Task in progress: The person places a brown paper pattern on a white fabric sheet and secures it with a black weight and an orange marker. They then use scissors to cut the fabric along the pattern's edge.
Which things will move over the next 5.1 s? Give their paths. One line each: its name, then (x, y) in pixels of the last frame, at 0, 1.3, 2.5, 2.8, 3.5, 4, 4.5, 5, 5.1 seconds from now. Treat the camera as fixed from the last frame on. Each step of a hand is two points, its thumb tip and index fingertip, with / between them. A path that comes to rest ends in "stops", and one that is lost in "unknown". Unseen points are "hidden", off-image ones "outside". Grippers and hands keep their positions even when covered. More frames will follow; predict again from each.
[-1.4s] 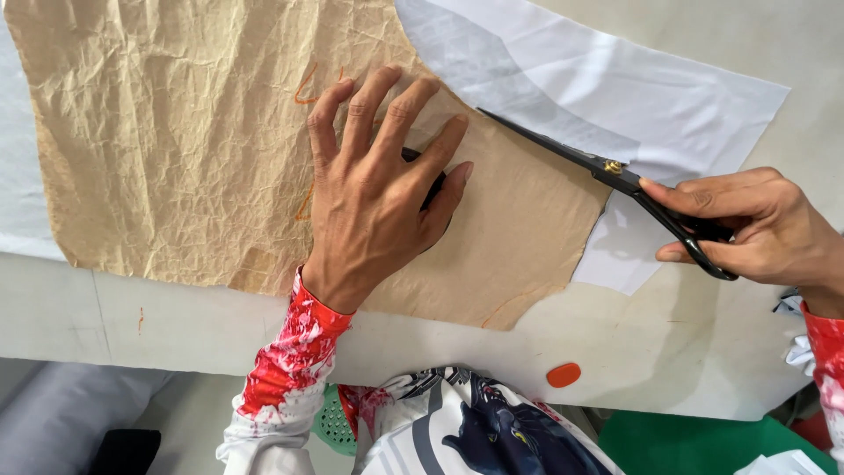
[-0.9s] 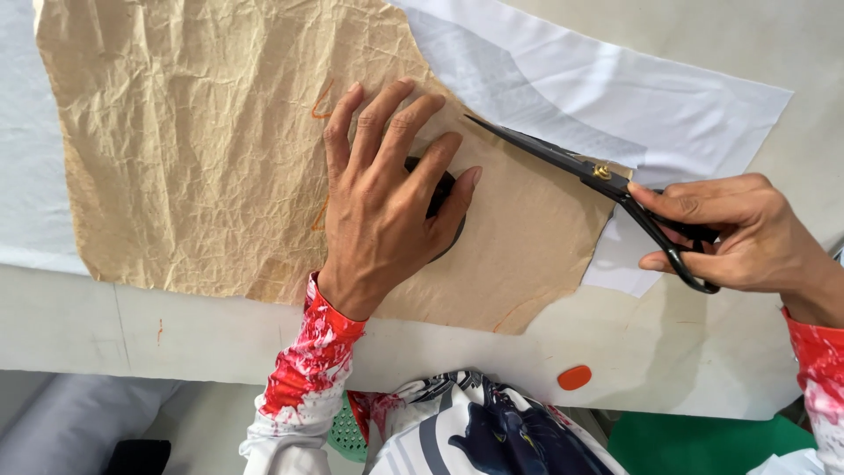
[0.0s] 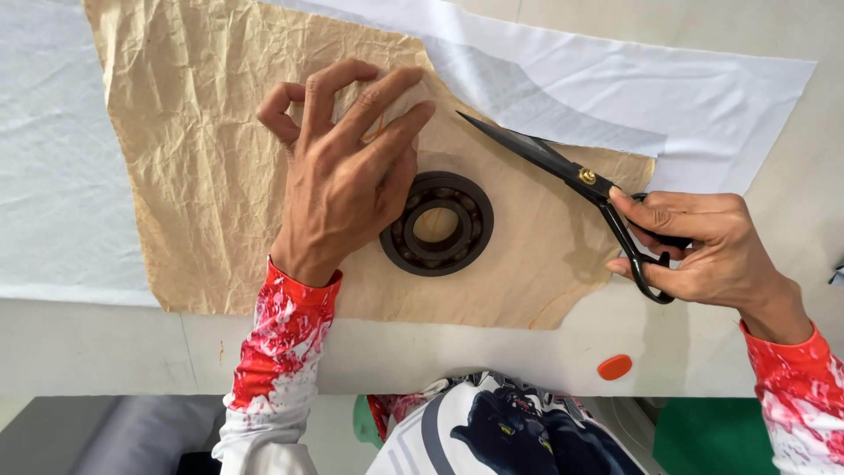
black tailor's scissors: (587, 182) (584, 182) (539, 197) (532, 193) (518, 187) (504, 180) (497, 177) (487, 163) (488, 163)
left hand: (402, 124)/(426, 115) (384, 122)/(413, 113) (384, 121)/(407, 110) (385, 120)/(412, 109) (390, 118)/(412, 107) (395, 116)/(413, 107) (391, 115)/(412, 104) stops
right hand: (607, 267)/(613, 192) (621, 270)/(614, 193) (542, 281)/(561, 213) (527, 276)/(548, 213) (511, 267)/(534, 207) (494, 263)/(520, 201) (486, 260)/(511, 198) (471, 255)/(502, 184) (471, 253)/(503, 183)

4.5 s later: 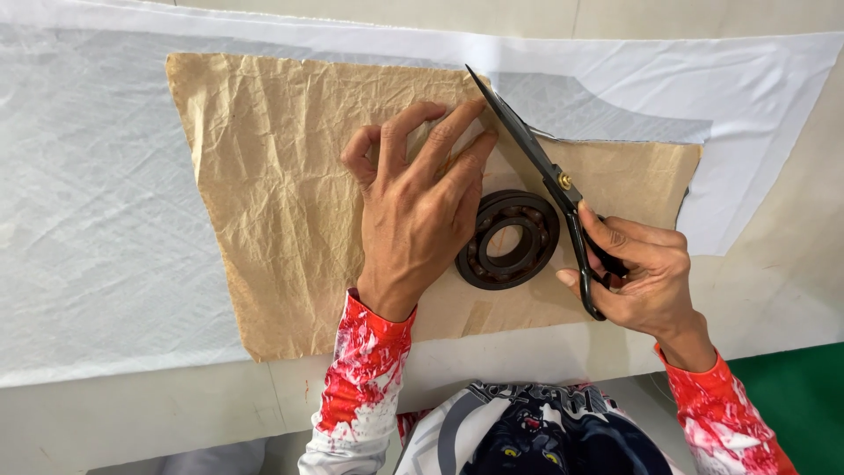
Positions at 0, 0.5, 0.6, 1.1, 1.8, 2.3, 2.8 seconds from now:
black tailor's scissors: (559, 185) (551, 174) (551, 173) (550, 169) (540, 147) (810, 122) (731, 431)
left hand: (471, 148)/(492, 136) (471, 147)/(492, 134) (471, 148)/(491, 133) (469, 147)/(488, 139) (475, 152)/(492, 140) (510, 177)/(526, 162) outside/(769, 428)
right hand: (557, 265)/(579, 203) (545, 263)/(570, 193) (544, 261)/(571, 192) (550, 252)/(573, 189) (541, 239)/(566, 169) (715, 211)/(816, 155) (675, 471)/(710, 446)

